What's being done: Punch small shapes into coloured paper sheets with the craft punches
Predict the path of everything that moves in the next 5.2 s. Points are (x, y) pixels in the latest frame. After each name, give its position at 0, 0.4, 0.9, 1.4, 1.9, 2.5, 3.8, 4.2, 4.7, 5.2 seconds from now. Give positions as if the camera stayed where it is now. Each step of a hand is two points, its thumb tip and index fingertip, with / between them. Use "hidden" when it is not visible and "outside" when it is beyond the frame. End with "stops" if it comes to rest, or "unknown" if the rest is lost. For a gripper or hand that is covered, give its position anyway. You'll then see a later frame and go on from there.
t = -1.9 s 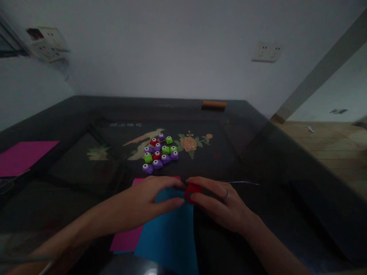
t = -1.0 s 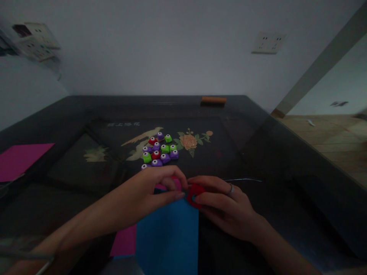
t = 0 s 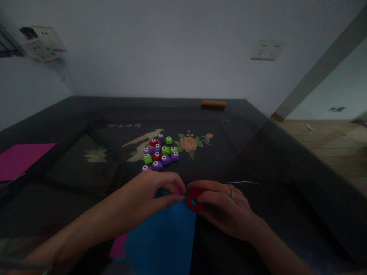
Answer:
blue paper sheet: (163, 237) (165, 237) (166, 237) (167, 237) (167, 236) (166, 237) (167, 240) (164, 247) (164, 239) (166, 236)
red craft punch: (194, 199) (196, 199) (197, 201) (198, 201) (199, 201) (197, 202) (200, 204) (200, 205) (205, 187) (223, 156)
left hand: (183, 196)/(186, 199) (183, 197)/(186, 204) (186, 197)/(189, 198) (187, 197)/(189, 196) (187, 197)/(189, 196) (187, 198)/(190, 197) (186, 204)/(183, 210) (184, 211)/(178, 217) (184, 200)/(183, 207) (179, 188)/(179, 194)
right hand: (199, 208)/(196, 202) (200, 208)/(195, 204) (200, 208)/(194, 205) (201, 210)/(198, 206) (198, 206)/(193, 205) (199, 208)/(198, 206) (203, 209)/(199, 208) (201, 208)/(198, 209) (205, 197)/(206, 186) (218, 163)/(226, 150)

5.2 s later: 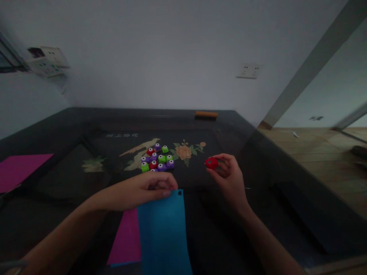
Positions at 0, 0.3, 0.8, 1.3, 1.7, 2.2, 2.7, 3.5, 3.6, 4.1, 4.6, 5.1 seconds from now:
blue paper sheet: (163, 231) (151, 236) (129, 194) (155, 232) (159, 236) (150, 242) (162, 228) (164, 223) (164, 223) (164, 225) (162, 225) (162, 219)
left hand: (174, 190)/(175, 196) (173, 180)/(173, 183) (178, 171)/(185, 186) (181, 178)/(184, 189) (181, 191)/(182, 198) (180, 195)/(184, 197) (180, 199)/(177, 197) (178, 193)/(178, 198) (178, 193)/(178, 199) (178, 194)/(178, 199) (177, 194)/(178, 199) (180, 189)/(180, 194)
right hand: (208, 169)/(215, 158) (212, 165)/(211, 158) (212, 162)/(209, 157) (208, 158)/(206, 158) (191, 188)/(191, 195) (186, 197)/(187, 200) (183, 191)/(184, 196) (183, 193)/(184, 197) (183, 193)/(184, 197) (183, 195)/(186, 197) (184, 191)/(190, 196) (184, 187)/(187, 193)

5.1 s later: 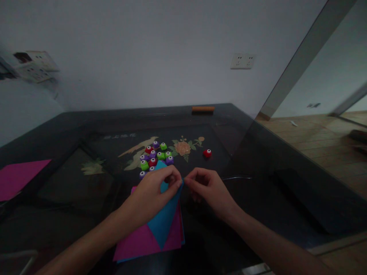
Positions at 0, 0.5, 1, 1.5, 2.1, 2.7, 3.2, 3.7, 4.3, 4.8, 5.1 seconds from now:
blue paper sheet: (163, 212) (161, 209) (162, 211) (164, 192) (217, 195) (236, 194) (234, 196) stops
tiny blue paper cutout: hidden hidden hidden hidden (180, 210) hidden hidden (196, 191) stops
left hand: (179, 181)/(179, 187) (175, 176)/(175, 180) (174, 177)/(176, 181) (153, 169)/(154, 173) (179, 215)/(177, 218) (198, 192)/(198, 196) (197, 191)/(195, 189) (214, 241)/(226, 221) (221, 243)/(228, 224) (147, 261)/(163, 227) (140, 253)/(155, 229)
right hand: (182, 180)/(187, 185) (184, 175)/(186, 180) (181, 180)/(186, 182) (190, 165)/(193, 168) (250, 194)/(249, 198) (262, 205)/(258, 197) (262, 203)/(256, 194) (260, 201)/(254, 186) (257, 203)/(250, 190) (251, 206)/(241, 195) (252, 205)/(242, 195)

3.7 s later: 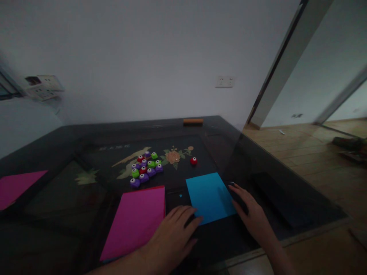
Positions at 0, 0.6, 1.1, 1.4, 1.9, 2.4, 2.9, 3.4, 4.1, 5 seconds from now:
pink paper sheet: (138, 219) (138, 219) (138, 219) (138, 219) (138, 219) (138, 219) (138, 219) (131, 216) (121, 211) (131, 171)
left hand: (191, 237)/(202, 218) (197, 238)/(204, 221) (131, 257)/(146, 225) (125, 252)/(140, 228) (127, 247)/(142, 225) (126, 219)/(137, 204) (138, 199)/(141, 190) (139, 203)/(141, 188) (130, 190)/(133, 188) (127, 181)/(132, 184)
right hand: (234, 201)/(230, 188) (232, 203)/(227, 192) (227, 206)/(219, 197) (227, 205)/(220, 197) (228, 205)/(220, 195) (226, 199)/(221, 190) (156, 194)/(160, 186) (155, 201)/(162, 185) (150, 196)/(151, 196) (156, 180)/(162, 187)

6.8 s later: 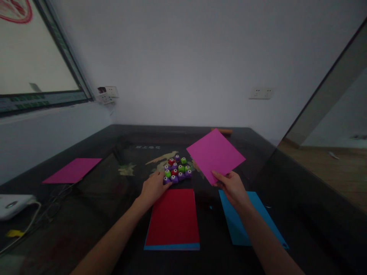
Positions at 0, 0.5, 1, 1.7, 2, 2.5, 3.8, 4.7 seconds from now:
pink paper sheet: (216, 156) (216, 156) (220, 152) (218, 158) (219, 158) (217, 159) (213, 164) (213, 163)
purple craft punch: (167, 181) (162, 171) (200, 188) (203, 186) (204, 186) (204, 187) stops
left hand: (171, 182)/(166, 179) (168, 174)/(167, 168) (205, 191)/(202, 184) (204, 195)/(203, 188) (204, 194)/(203, 188) (205, 196)/(202, 190) (202, 191)/(204, 196) (205, 197)/(205, 192)
right hand: (211, 171)/(214, 170) (211, 171)/(214, 170) (216, 174)/(217, 171) (212, 181)/(213, 181) (213, 181)/(213, 180) (211, 183)/(211, 185) (207, 186)/(208, 185) (207, 187)/(208, 187)

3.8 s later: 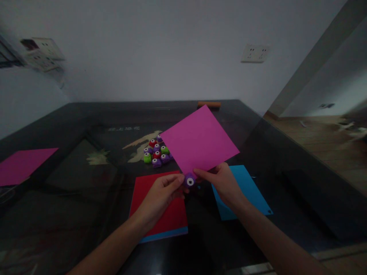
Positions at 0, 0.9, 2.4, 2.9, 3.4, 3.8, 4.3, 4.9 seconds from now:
left hand: (187, 177)/(190, 181) (191, 183)/(192, 176) stops

